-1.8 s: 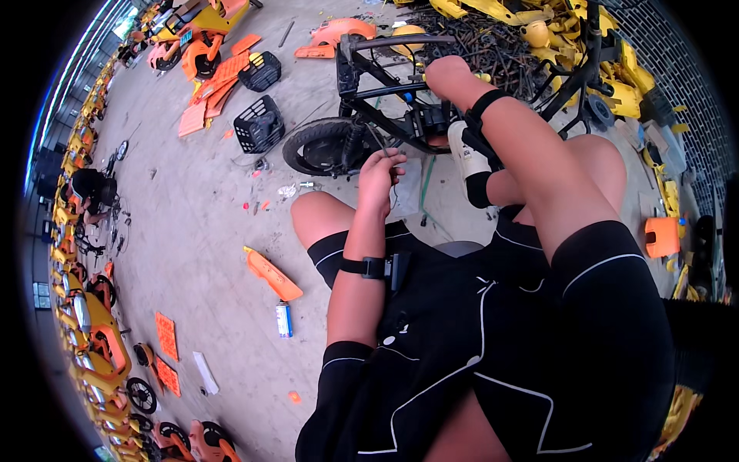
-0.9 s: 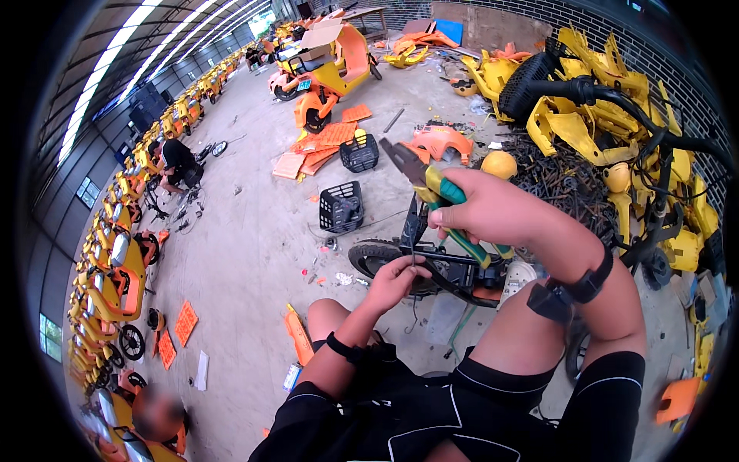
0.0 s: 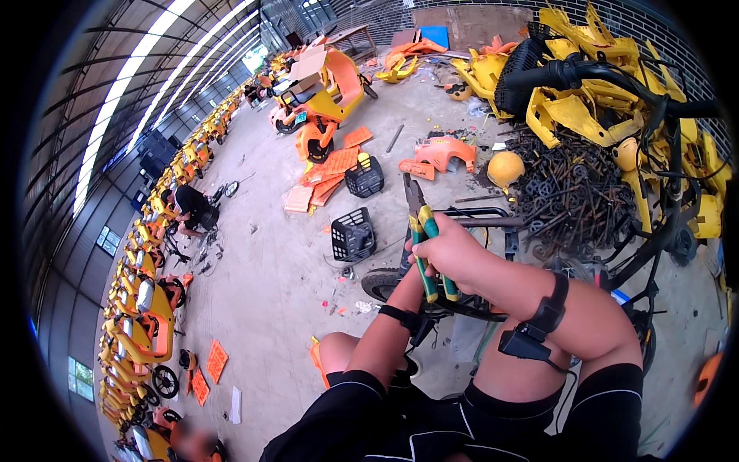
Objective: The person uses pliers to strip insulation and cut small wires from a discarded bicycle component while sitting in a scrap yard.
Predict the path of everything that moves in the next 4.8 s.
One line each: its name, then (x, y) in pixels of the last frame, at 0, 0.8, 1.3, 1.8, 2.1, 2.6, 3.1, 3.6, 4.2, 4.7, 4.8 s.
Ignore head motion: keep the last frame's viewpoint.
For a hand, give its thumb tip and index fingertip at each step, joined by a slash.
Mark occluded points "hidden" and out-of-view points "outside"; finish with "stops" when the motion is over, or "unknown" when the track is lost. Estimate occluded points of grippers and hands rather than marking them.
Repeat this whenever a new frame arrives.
green and yellow handled pliers: (421, 224) (409, 223) (427, 214) (535, 160) (583, 159) (503, 212) (477, 213) (474, 236) (479, 228) (473, 234) (472, 232)
left hand: (453, 228)/(457, 222) (450, 237)/(453, 235) (445, 239)/(446, 242) (446, 237)/(453, 238) (448, 241)/(454, 241) (455, 247)/(457, 245) (432, 239)/(439, 246) (434, 240)/(449, 244) (449, 248)/(454, 243) (459, 247)/(456, 243) (459, 246)/(455, 242)
right hand: (417, 250)/(414, 232) (407, 246)/(404, 228) (432, 234)/(419, 215) (536, 166)/(507, 134) (566, 173)/(553, 154) (511, 220)/(497, 200) (471, 220)/(465, 207) (482, 243)/(464, 225) (481, 237)/(468, 225) (478, 245)/(464, 226) (479, 243)/(465, 225)

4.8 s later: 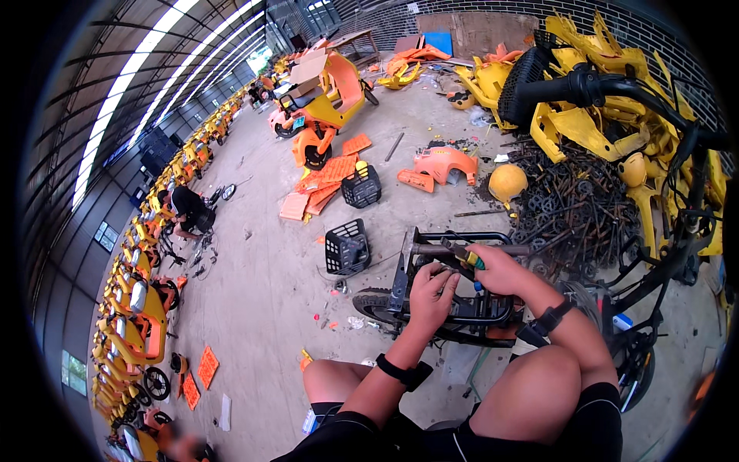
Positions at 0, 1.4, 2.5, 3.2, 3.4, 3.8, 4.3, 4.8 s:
thin black cable: (447, 269) (442, 279) (449, 290) (447, 293) (448, 292) (443, 289) stops
left hand: (458, 276)/(453, 271) (440, 283)/(444, 276) (448, 291)/(452, 283) (446, 296)/(450, 280) (447, 295)/(451, 280) (444, 292)/(448, 282) stops

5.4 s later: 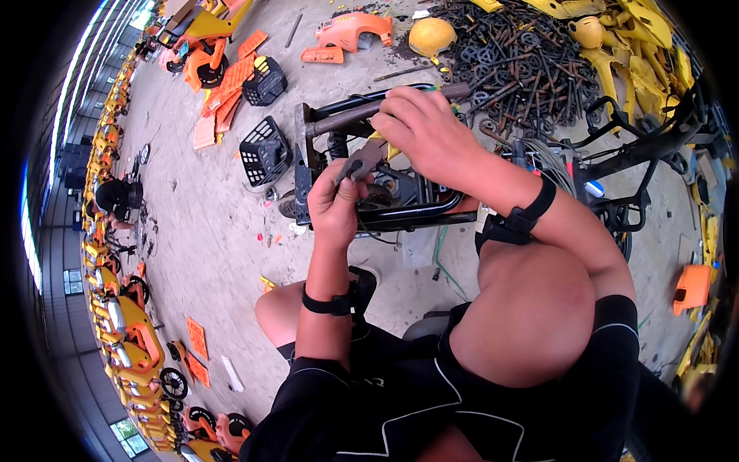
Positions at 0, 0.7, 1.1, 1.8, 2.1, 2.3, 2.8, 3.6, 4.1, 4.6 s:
green and yellow handled pliers: (387, 141) (384, 142) (385, 138) (385, 139) (384, 140) (383, 140) (387, 141) (387, 149) (395, 150) (455, 76)
right hand: (397, 141)/(379, 122) (398, 138)/(367, 112) (408, 136)/(367, 106) (402, 134)/(371, 108) (398, 137)/(375, 115) (397, 139)/(378, 118) (397, 139)/(381, 120) (390, 138)/(384, 127) (400, 139)/(401, 131) (420, 86)/(432, 71)

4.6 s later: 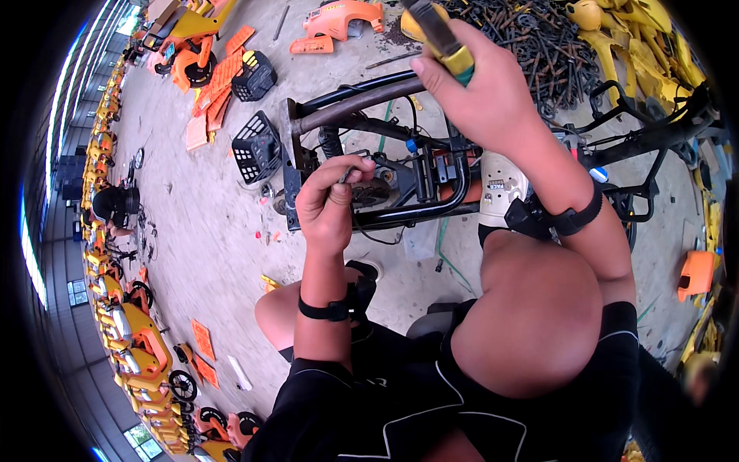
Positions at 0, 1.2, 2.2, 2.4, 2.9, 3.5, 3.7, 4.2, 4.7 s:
green and yellow handled pliers: (455, 60) (390, 136) (379, 145) (376, 147) (375, 151) (371, 150) (373, 153) (371, 147) (381, 146)
thin black cable: (345, 178) (355, 182) (347, 192) (347, 194) (348, 199) (342, 196) (342, 195) (337, 192) (340, 187)
left hand: (346, 182)/(356, 173) (359, 185)/(367, 171) (355, 196)/(350, 177) (353, 199)/(348, 178) (353, 202)/(350, 185) (350, 199)/(346, 181) (349, 200)/(345, 179) (343, 198)/(339, 173) (344, 191)/(347, 176)
right hand: (415, 73)/(428, 55) (401, 133)/(380, 118) (392, 138)/(371, 124) (389, 143)/(367, 128) (393, 154)/(352, 127) (380, 143)/(366, 132) (381, 149)/(371, 136) (374, 138)/(378, 128) (387, 148)/(389, 129)

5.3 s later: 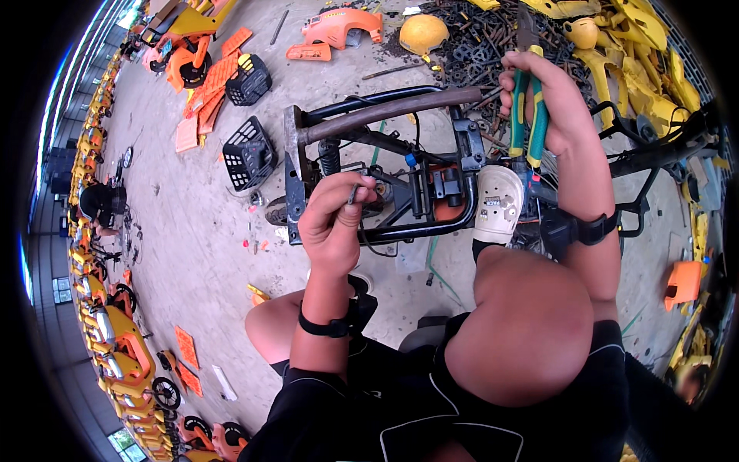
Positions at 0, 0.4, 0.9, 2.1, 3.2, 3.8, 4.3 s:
green and yellow handled pliers: (530, 79) (547, 88) (540, 94) (329, 422) (336, 370) (362, 316) (372, 327)
thin black cable: (352, 196) (348, 190) (251, 246) (275, 377) (270, 334) (281, 296) (292, 298)
left hand: (359, 201)/(360, 192) (351, 198)/(351, 183) (253, 252)/(259, 242) (286, 369)/(268, 384) (286, 329)/(271, 343) (296, 289)/(285, 295) (302, 293)/(294, 302)
right hand: (510, 57)/(504, 67) (561, 79)/(529, 65) (554, 195)/(482, 87) (380, 418)/(272, 420) (394, 367)/(285, 352) (411, 317)/(340, 271) (425, 330)/(358, 286)

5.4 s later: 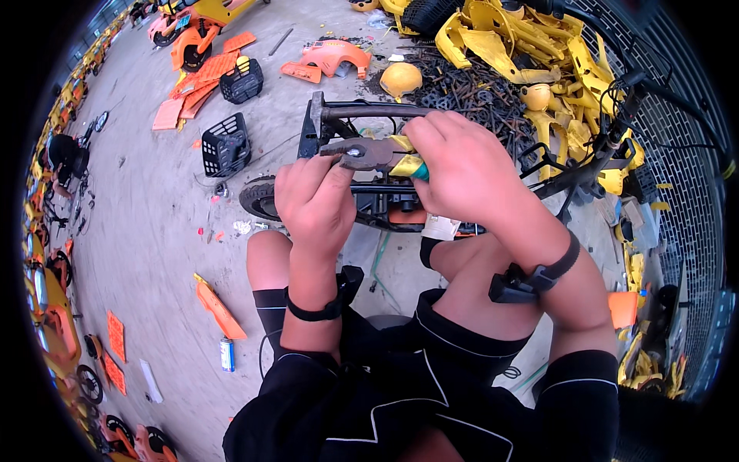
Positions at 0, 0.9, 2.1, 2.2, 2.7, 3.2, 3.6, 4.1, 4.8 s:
green and yellow handled pliers: (408, 157) (422, 121) (291, 104) (294, 98) (277, 109) (261, 108) (308, 83) (329, 77) (276, 93)
thin black cable: (339, 159) (341, 175) (242, 120) (248, 121) (233, 119) (206, 115) (223, 141) (199, 141) (227, 107)
left hand: (339, 173)/(350, 158) (357, 174)/(361, 151) (251, 144)/(245, 124) (262, 148)/(254, 126) (236, 130)/(246, 115) (212, 113)/(209, 99) (221, 128)/(213, 128) (204, 141)/(196, 139) (236, 121)/(224, 109)
right hand: (423, 171)/(418, 139) (414, 157)/(397, 140) (281, 142)/(273, 125) (284, 136)/(276, 119) (267, 144)/(256, 122) (248, 147)/(237, 127) (288, 61)/(280, 90) (312, 55)/(304, 66) (314, 151)/(294, 73)

